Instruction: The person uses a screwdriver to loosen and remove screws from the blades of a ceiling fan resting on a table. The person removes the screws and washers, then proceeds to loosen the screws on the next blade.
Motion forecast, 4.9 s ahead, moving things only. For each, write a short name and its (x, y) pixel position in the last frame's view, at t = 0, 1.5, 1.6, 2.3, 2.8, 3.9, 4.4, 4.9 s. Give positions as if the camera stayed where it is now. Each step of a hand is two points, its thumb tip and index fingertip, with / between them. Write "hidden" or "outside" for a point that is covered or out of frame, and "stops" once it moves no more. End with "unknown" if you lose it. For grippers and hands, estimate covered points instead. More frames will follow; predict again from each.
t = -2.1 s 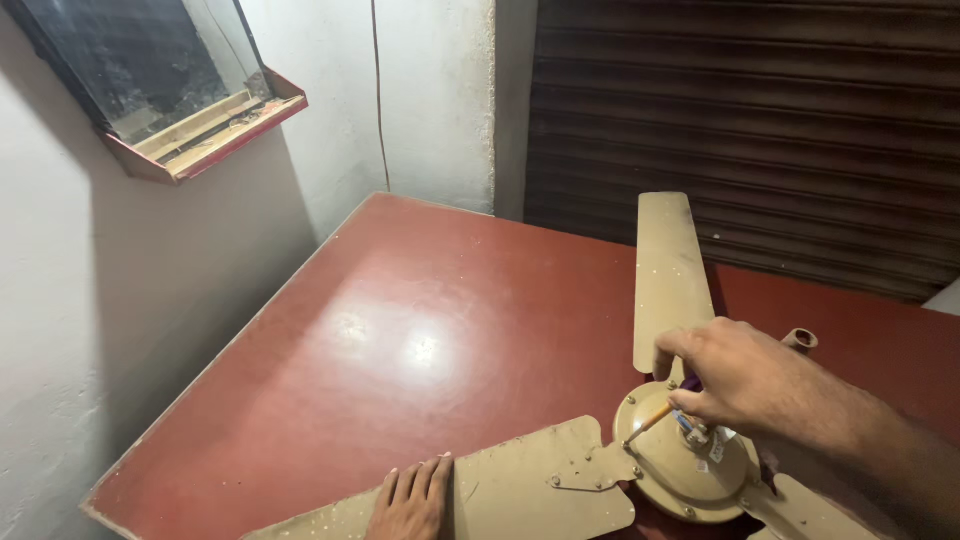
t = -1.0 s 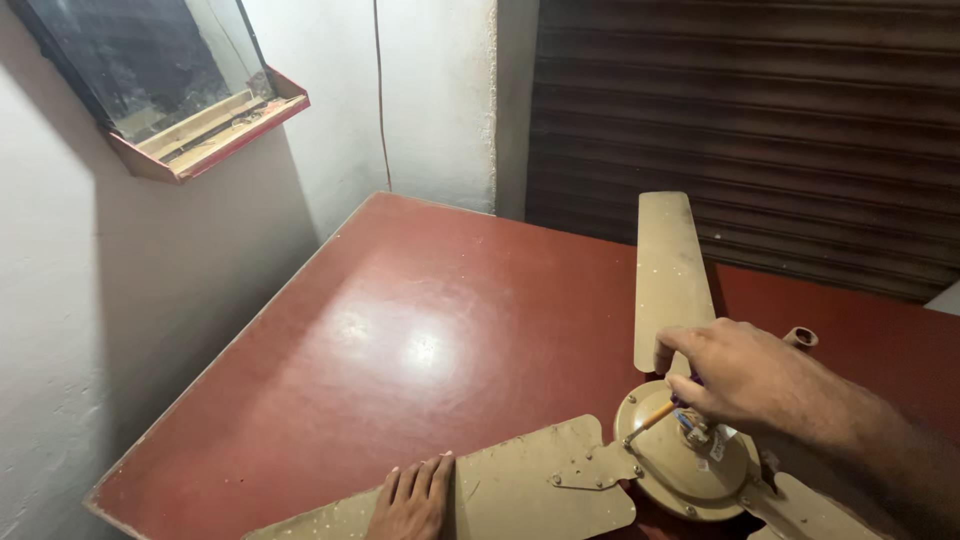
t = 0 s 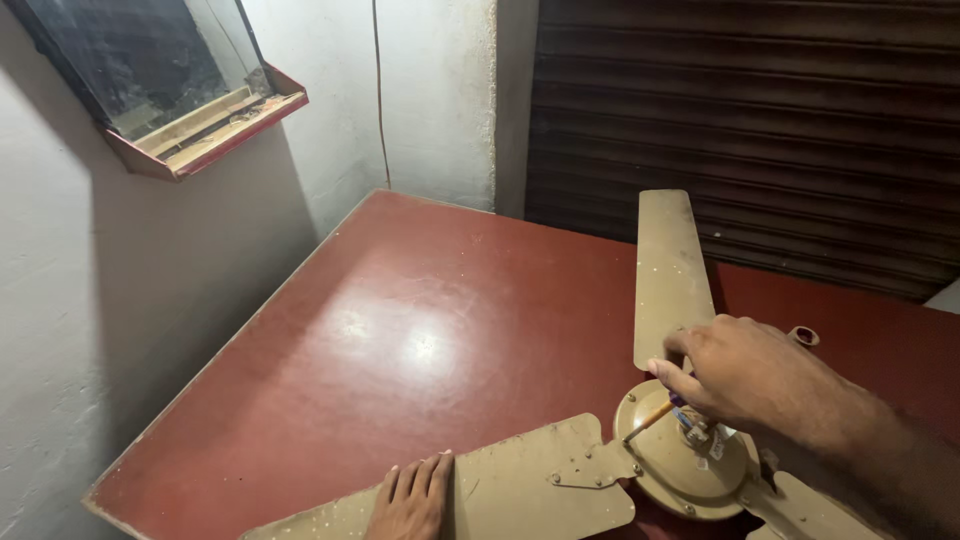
screwdriver with purple handle and yellow shaft: (675, 402) (677, 401) (677, 401) (675, 403) (676, 402) (684, 397) (706, 422) hidden
right hand: (658, 371)/(679, 379) (670, 400)/(678, 385) (670, 401)/(678, 386) (661, 413)/(665, 377) (663, 384)/(679, 381) (689, 400)/(694, 392) (743, 441)/(741, 425) unknown

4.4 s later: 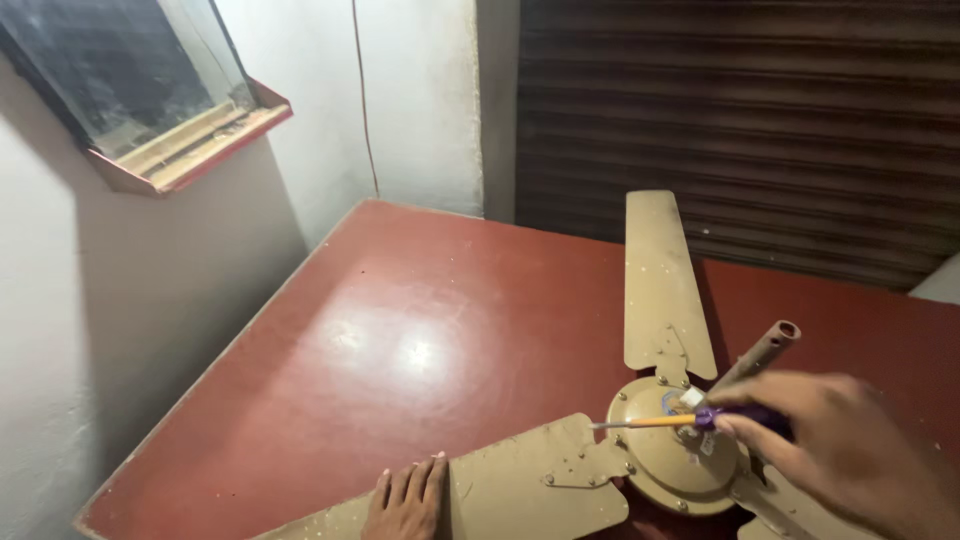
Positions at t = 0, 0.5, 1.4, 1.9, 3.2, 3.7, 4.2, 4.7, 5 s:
small metal screw with washer: (618, 440) (618, 440) (618, 440) (618, 440) (625, 442) (628, 424) (594, 438) (588, 442) (589, 444)
left hand: (437, 503)/(438, 452) (439, 502)/(443, 448) (443, 503)/(448, 442) (509, 491)/(486, 417) (548, 477)/(532, 422) (605, 460)/(589, 419) (494, 395)/(594, 346) stops

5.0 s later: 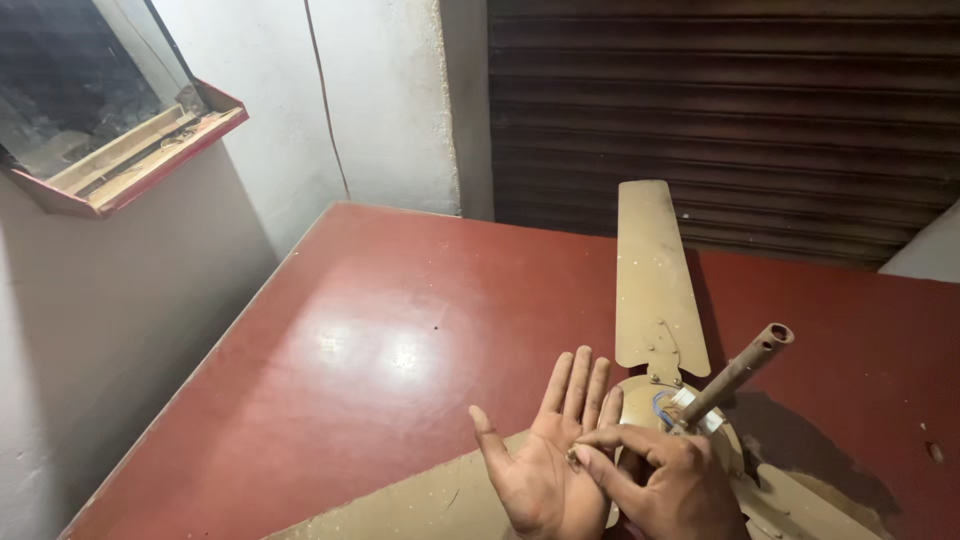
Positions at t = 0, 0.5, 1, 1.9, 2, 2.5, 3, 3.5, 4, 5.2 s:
small metal screw with washer: (573, 457) (568, 455) (566, 448) (567, 448) (568, 449) (568, 448) (552, 431) (498, 366) (400, 328) (403, 336)
left hand: (467, 411)/(572, 353) (469, 412)/(562, 358) (473, 410)/(562, 359) (476, 408)/(562, 356) (473, 409)/(562, 356) (468, 411)/(555, 359) (451, 409)/(536, 354) (353, 371)/(396, 354) (365, 351)/(369, 346) (366, 337)/(364, 328)
right hand: (578, 452)/(583, 430) (580, 471)/(580, 448) (569, 469)/(581, 445) (574, 454)/(584, 462) (576, 452)/(581, 465) (583, 457)/(590, 446) (556, 442)/(565, 420) (505, 370)/(508, 369) (402, 330)/(406, 327) (402, 337)/(408, 335)

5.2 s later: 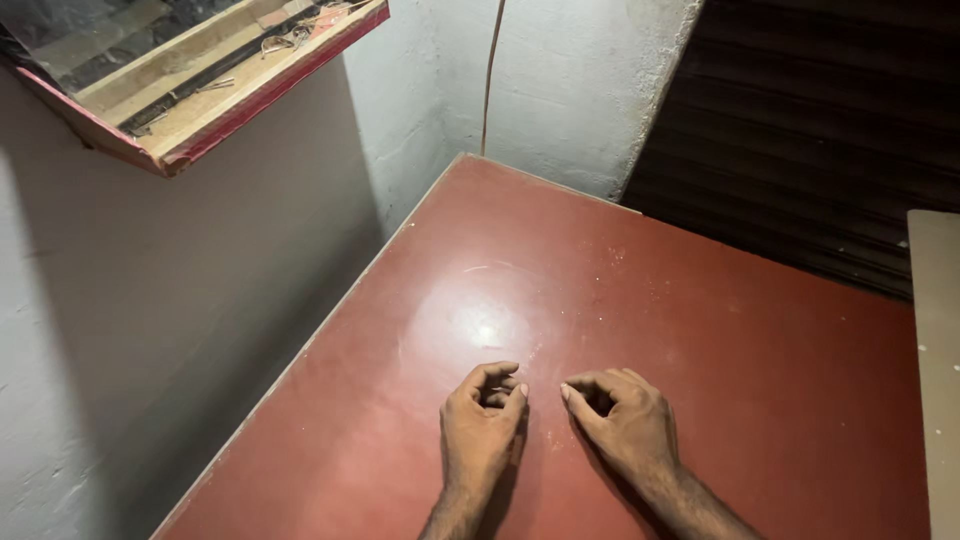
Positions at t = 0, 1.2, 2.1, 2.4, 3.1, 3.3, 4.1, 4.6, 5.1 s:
left hand: (523, 387)/(515, 366) (522, 388)/(514, 371) (664, 529)/(626, 460) outside outside outside outside outside outside
right hand: (567, 392)/(572, 386) (574, 393)/(580, 379) (742, 521)/(747, 485) outside outside outside outside outside outside

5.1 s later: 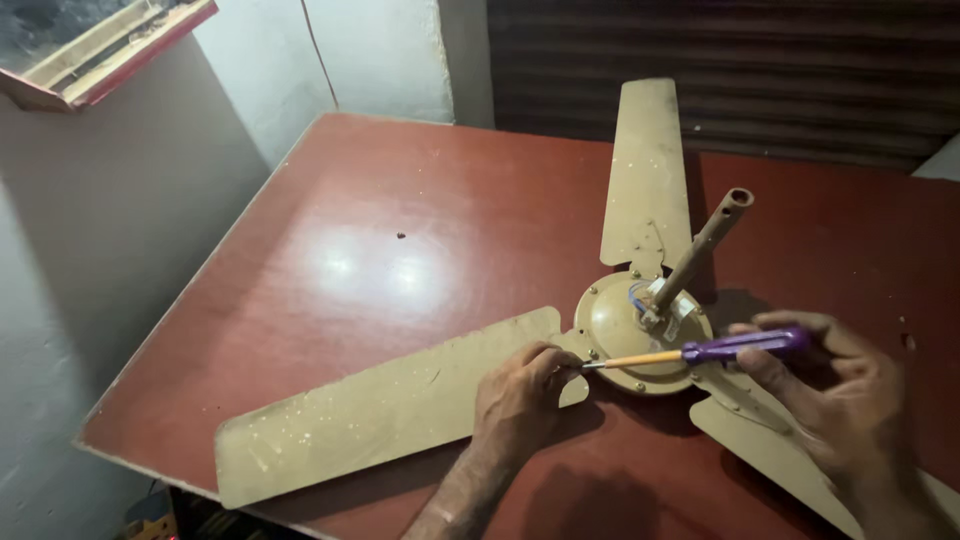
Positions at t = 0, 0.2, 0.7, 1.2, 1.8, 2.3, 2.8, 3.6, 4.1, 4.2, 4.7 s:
screwdriver with purple handle and yellow shaft: (682, 354) (666, 333) (647, 317) (644, 318) (643, 318) (646, 311) (660, 312) (647, 311) (642, 313) stops
left hand: (575, 374)/(576, 365) (579, 368)/(572, 361) (532, 413)/(545, 425) (501, 415)/(517, 425) (507, 421)/(524, 428) (503, 413)/(520, 422) stops
right hand: (745, 356)/(754, 333) (715, 327)/(717, 303) (677, 306)/(686, 277) (670, 306)/(692, 284) (672, 300)/(705, 288) (677, 292)/(699, 277) (694, 292)/(709, 277) (675, 290)/(695, 275) (667, 292)/(688, 278) stops

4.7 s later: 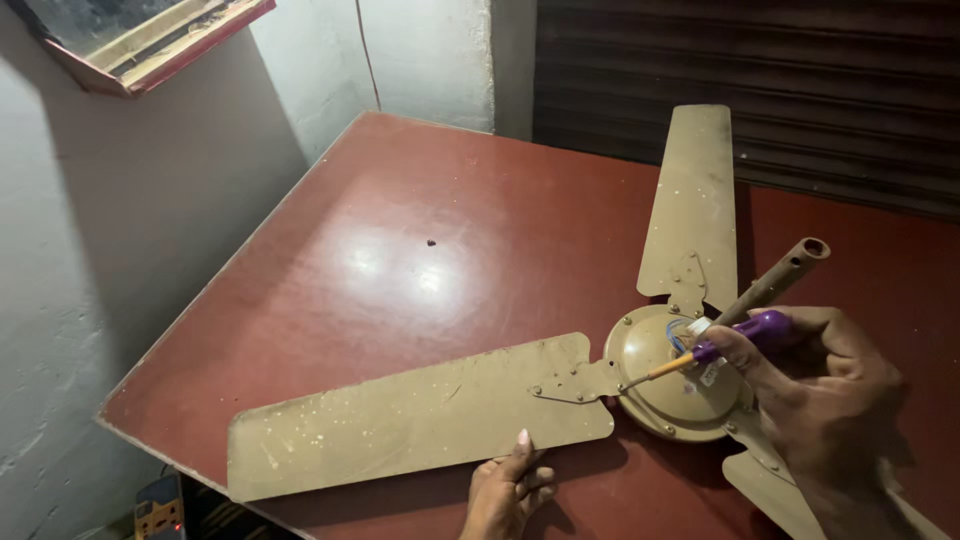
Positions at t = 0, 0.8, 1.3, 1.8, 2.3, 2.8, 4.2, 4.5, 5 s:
screwdriver with purple handle and yellow shaft: (694, 355) (686, 352) (672, 345) (673, 347) (666, 342) (674, 341) (669, 339) stops
left hand: (523, 434)/(537, 448) (523, 433)/(533, 448) (524, 436)/(539, 448) (522, 433)/(536, 445) (513, 429)/(529, 439) (470, 422)/(487, 426) (471, 419)/(483, 423) stops
right hand: (726, 334)/(751, 326) (709, 327)/(745, 308) (690, 319)/(720, 290) (692, 328)/(709, 281) (685, 322)/(713, 282) (693, 314)/(716, 280) (694, 308)/(705, 278) (700, 305)/(706, 276) (682, 308)/(695, 273)

